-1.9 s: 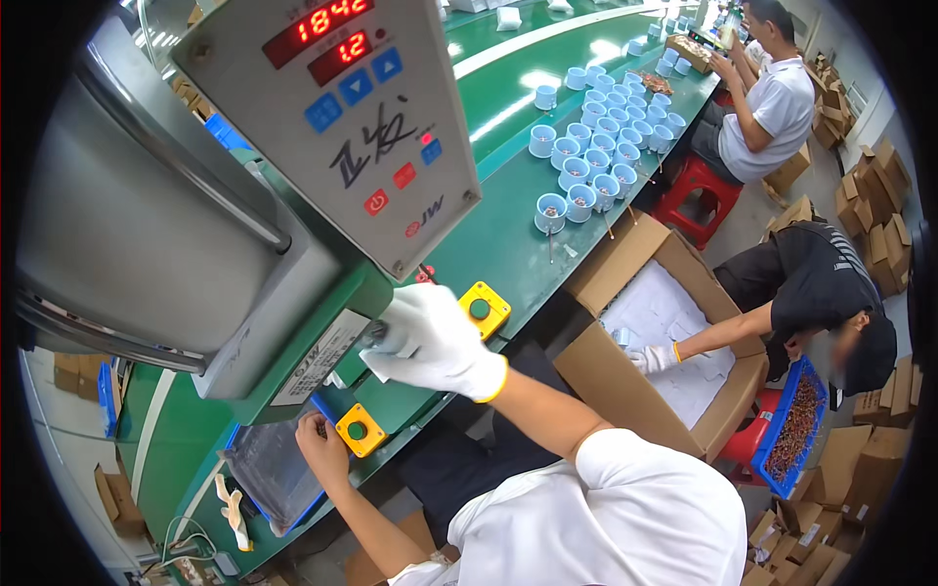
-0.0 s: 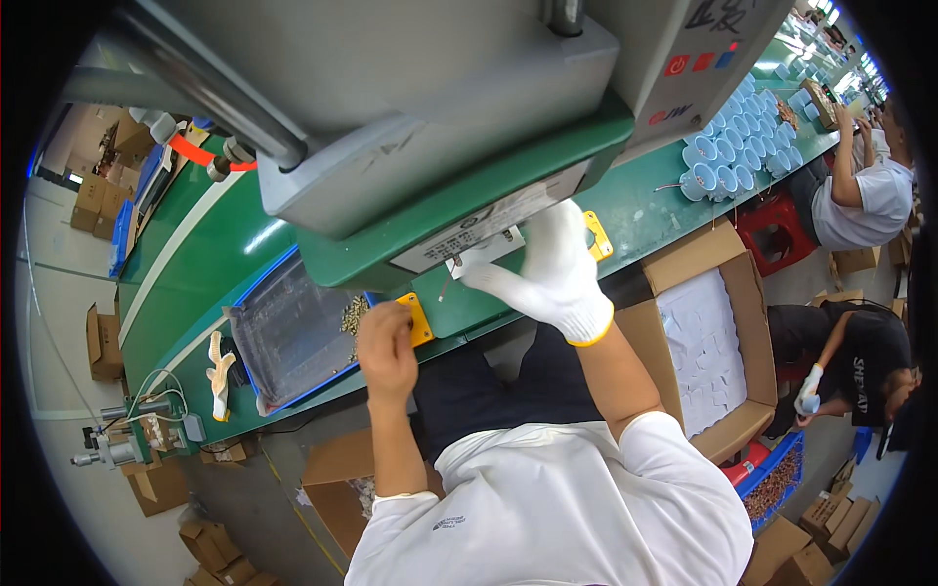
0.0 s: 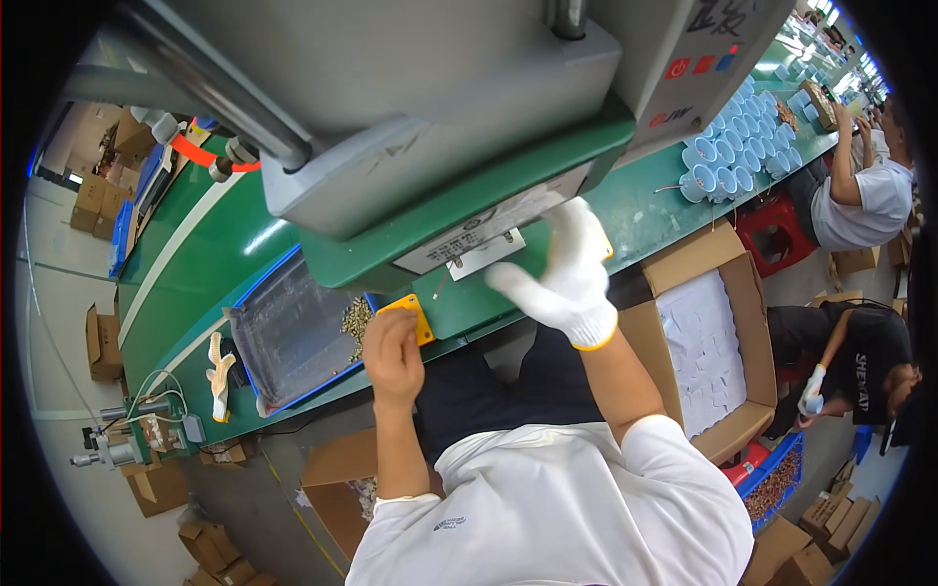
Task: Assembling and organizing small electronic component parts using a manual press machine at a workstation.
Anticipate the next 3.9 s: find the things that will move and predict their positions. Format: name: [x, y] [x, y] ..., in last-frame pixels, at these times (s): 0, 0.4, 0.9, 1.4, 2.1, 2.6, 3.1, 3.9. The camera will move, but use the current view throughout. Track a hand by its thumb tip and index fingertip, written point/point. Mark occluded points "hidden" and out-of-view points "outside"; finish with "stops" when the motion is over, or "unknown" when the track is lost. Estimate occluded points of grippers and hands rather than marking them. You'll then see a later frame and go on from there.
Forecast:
left hand: [403, 324]/[408, 317] [405, 333]/[406, 324] [396, 299]/[399, 298] [415, 289]/[413, 282] [445, 216]/[434, 202] [464, 211]/[454, 204] [423, 263]/[411, 251] [351, 308]/[347, 296]
right hand: [494, 262]/[519, 191] [549, 250]/[565, 216] [598, 241]/[589, 213] [596, 239]/[590, 212] [601, 238]/[591, 211] [596, 236]/[591, 213] [594, 245]/[592, 226] [579, 248]/[583, 223]

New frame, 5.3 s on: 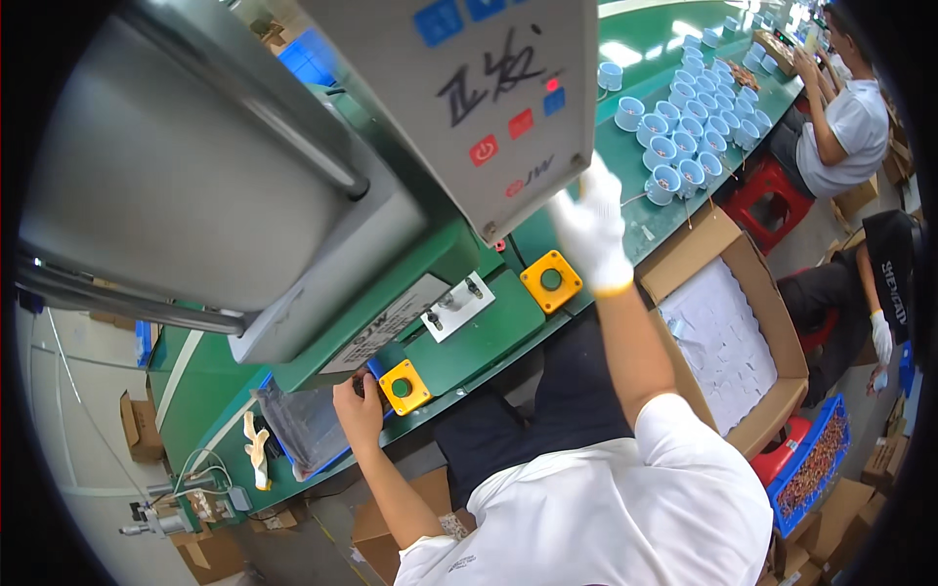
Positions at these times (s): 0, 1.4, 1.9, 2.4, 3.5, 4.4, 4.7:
light blue plastic cup housing with wire: [663, 185] [453, 313] [456, 309] hidden [441, 296] stops
left hand: [366, 377]/[360, 375] [353, 381]/[354, 383] [357, 382]/[357, 380] [404, 400]/[402, 398] [383, 356]/[378, 356] [393, 296]/[380, 292] [427, 290]/[414, 287]
right hand: [523, 189]/[537, 184] [437, 313]/[434, 276] [433, 315]/[435, 270] [522, 308]/[522, 280] [547, 278]/[541, 260] stops

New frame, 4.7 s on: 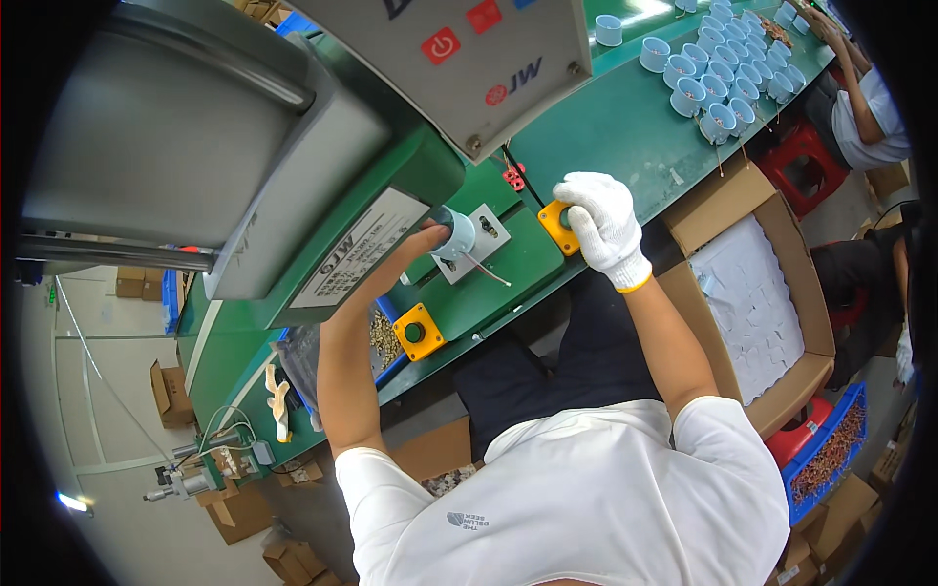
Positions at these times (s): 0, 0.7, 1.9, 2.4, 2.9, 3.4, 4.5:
left hand: [440, 231]/[427, 229] [434, 231]/[423, 217] [383, 308]/[377, 295] [384, 300]/[383, 298] [377, 358]/[378, 356] [363, 351]/[366, 350] [361, 343]/[363, 343]
right hand: [571, 214]/[563, 195] [571, 211]/[564, 194] [582, 219]/[576, 210] [597, 180]/[582, 180] [520, 214]/[517, 155] [547, 161]/[550, 114] [591, 97]/[588, 88]

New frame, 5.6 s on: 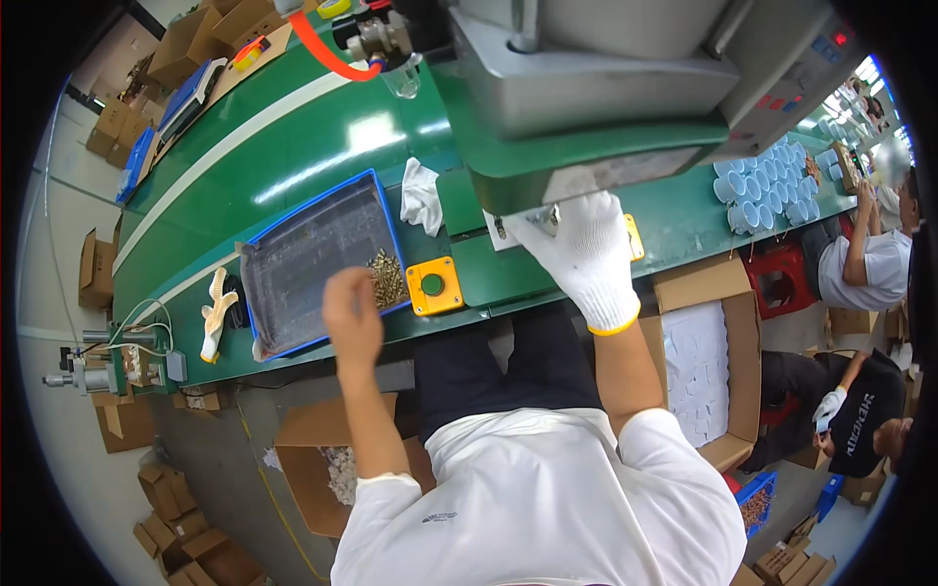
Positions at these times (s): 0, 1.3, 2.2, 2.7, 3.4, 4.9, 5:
light blue plastic cup housing with wire: [539, 220] hidden [548, 203] stops
left hand: [371, 280]/[370, 274] [468, 249]/[464, 245] [500, 187]/[489, 180] [510, 191]/[492, 182] [514, 191]/[505, 176] [386, 270]/[384, 264] [385, 268]/[383, 263]
right hand: [513, 219]/[541, 194] [648, 218]/[628, 206] [608, 240]/[614, 224] [613, 237]/[615, 222] stops

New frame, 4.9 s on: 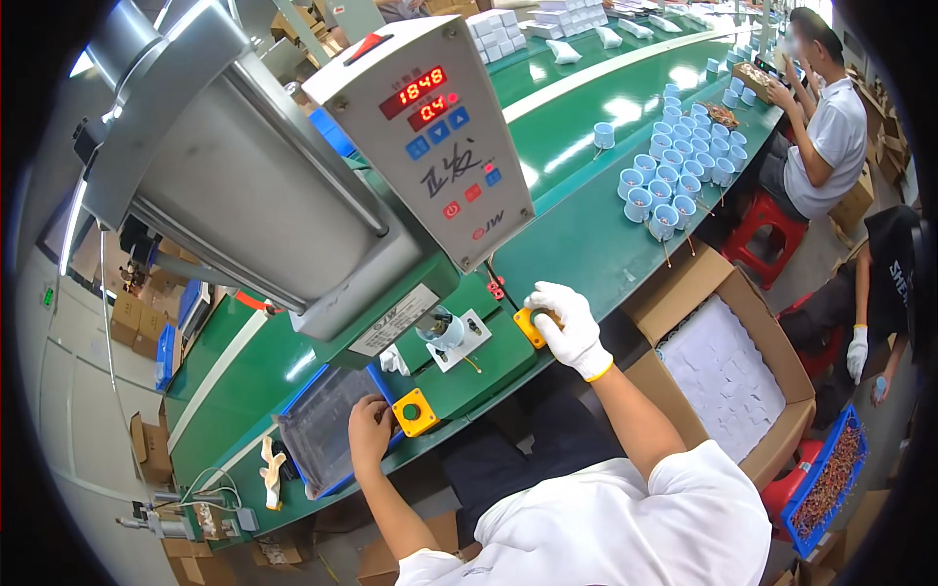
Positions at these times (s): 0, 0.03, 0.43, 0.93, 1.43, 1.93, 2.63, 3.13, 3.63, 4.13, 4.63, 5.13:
light blue plastic cup housing with wire: [443, 328] [443, 328] [443, 328] [469, 301] [500, 196] hidden hidden hidden hidden hidden hidden hidden
light blue plastic cup housing with wire: [663, 221] [663, 221] [663, 221] [663, 221] [663, 221] [659, 225] [448, 328] [452, 335] hidden hidden hidden hidden
left hand: [387, 410]/[386, 406] [387, 408]/[385, 405] [382, 407]/[379, 405] [373, 410]/[371, 406] [374, 411]/[371, 408] [390, 404]/[388, 402] [378, 404]/[375, 401] [396, 405]/[394, 400] [422, 398]/[418, 399] [417, 379]/[416, 380] [422, 372]/[417, 371] [426, 354]/[414, 340]
right hand: [544, 318]/[535, 300] [544, 317]/[535, 300] [457, 347]/[464, 296] [474, 317]/[481, 304] [500, 196]/[502, 186] [657, 227]/[667, 218] [438, 344]/[442, 303] [452, 338]/[458, 310] [542, 312]/[544, 310] [560, 289]/[547, 280] stops

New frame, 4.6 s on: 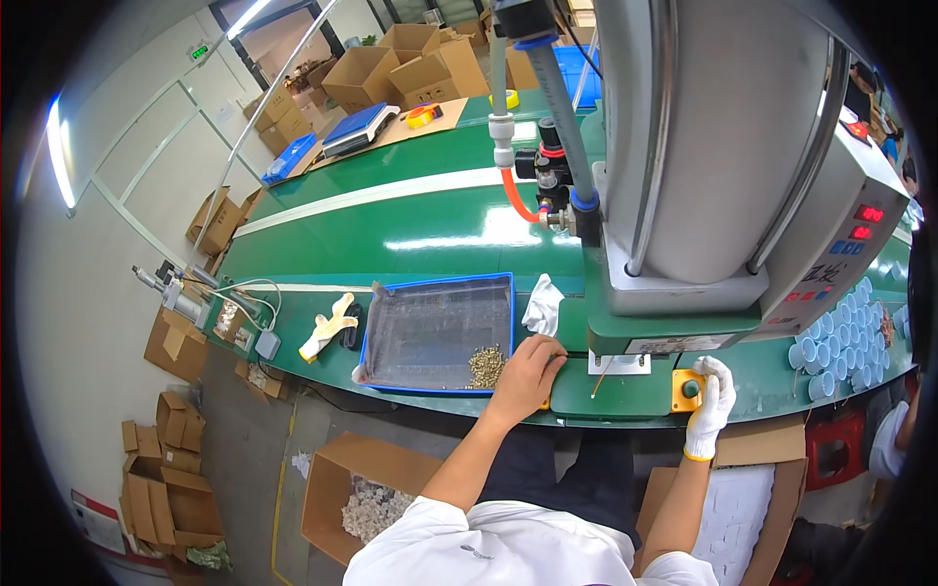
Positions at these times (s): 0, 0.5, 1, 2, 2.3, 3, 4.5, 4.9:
left hand: [563, 358]/[559, 353] [588, 349]/[589, 330] [625, 332]/[632, 302] [536, 381]/[526, 381] [523, 378]/[520, 372] [496, 362]/[495, 360] [499, 353]/[498, 350] [465, 346]/[466, 349]
right hand: [709, 376]/[706, 359] [704, 376]/[702, 361] [703, 377]/[701, 360] [685, 392]/[687, 388] [688, 392]/[692, 381] [693, 388]/[693, 375] [718, 311]/[728, 294] [804, 378]/[823, 368]

